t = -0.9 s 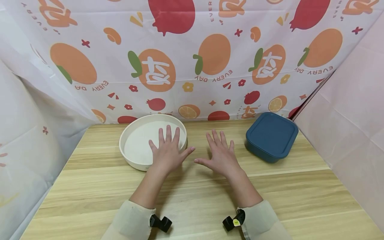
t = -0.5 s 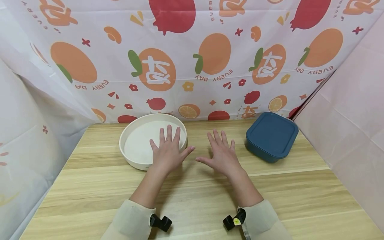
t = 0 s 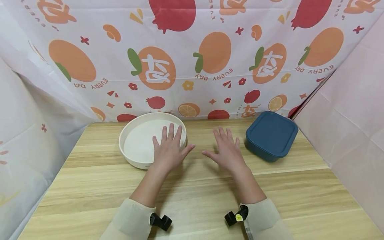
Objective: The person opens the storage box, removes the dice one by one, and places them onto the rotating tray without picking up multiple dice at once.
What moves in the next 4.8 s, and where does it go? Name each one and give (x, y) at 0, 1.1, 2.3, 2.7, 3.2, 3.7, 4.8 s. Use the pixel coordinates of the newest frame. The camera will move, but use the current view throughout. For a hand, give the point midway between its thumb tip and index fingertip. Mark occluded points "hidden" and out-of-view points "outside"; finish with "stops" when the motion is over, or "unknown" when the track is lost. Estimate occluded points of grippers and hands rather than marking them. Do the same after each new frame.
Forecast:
blue storage box: (269, 143) (268, 143) (242, 140) stops
blue box lid: (272, 133) (269, 134) (243, 134) (243, 135) (244, 134) (272, 121) (279, 138)
left hand: (177, 136) (188, 140) (216, 149) (217, 149) (216, 148) (225, 156) (227, 157)
right hand: (198, 140) (236, 139) (220, 156) (221, 155) (223, 152) (282, 128) (295, 154)

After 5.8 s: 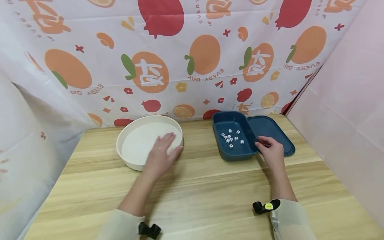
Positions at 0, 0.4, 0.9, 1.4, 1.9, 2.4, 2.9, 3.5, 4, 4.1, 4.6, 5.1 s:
small white die: (231, 146) (231, 146) (231, 146) (231, 146) (231, 146) (231, 144) (225, 133) (178, 140) (161, 148) (161, 148) (160, 150) hidden
left hand: (168, 142) (130, 155) (125, 162) stops
right hand: (248, 140) (248, 140) (248, 140) (229, 140) (220, 149) (221, 148) (213, 134) (164, 140) (147, 149) stops

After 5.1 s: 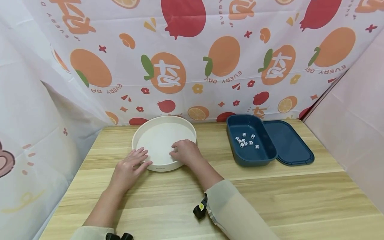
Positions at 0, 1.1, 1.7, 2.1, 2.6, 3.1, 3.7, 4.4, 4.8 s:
small white die: (251, 143) (251, 143) (249, 143) (246, 144) (243, 146) (242, 137) (199, 141) (179, 151) (179, 151)
right hand: (161, 151) (242, 133) (239, 145) (233, 146) (232, 148) (231, 139) (188, 142) (167, 151) (166, 151)

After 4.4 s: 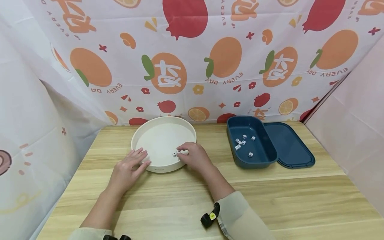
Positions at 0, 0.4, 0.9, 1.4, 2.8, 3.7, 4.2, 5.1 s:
small white die: (237, 147) (237, 147) (237, 147) (237, 147) hidden (239, 142) (240, 130) (185, 144)
right hand: (166, 152) (166, 152) (166, 152) (168, 150) (226, 144) (228, 142) (227, 130) (172, 144)

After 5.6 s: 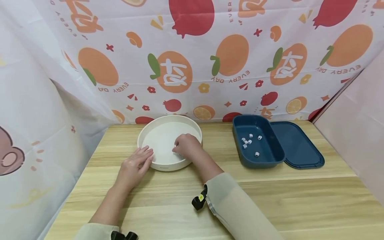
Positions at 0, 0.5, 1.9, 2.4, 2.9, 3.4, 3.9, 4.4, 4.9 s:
right hand: (164, 149) (163, 152) (222, 123) (237, 140) (233, 148) (234, 148) (235, 144) (233, 140) (235, 140)

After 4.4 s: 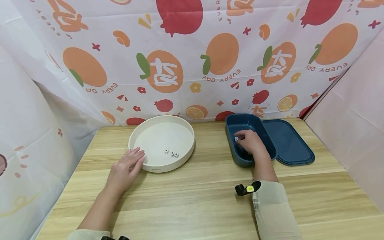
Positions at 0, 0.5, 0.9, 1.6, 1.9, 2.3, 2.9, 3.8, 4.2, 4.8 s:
small white die: (237, 138) (238, 139) (240, 133) (194, 135) (179, 143) (179, 147) (179, 148) (179, 151) stops
right hand: (226, 139) (228, 140) (228, 132) (183, 136) (168, 142) (166, 147) (167, 148) (171, 139) (199, 124) (239, 142)

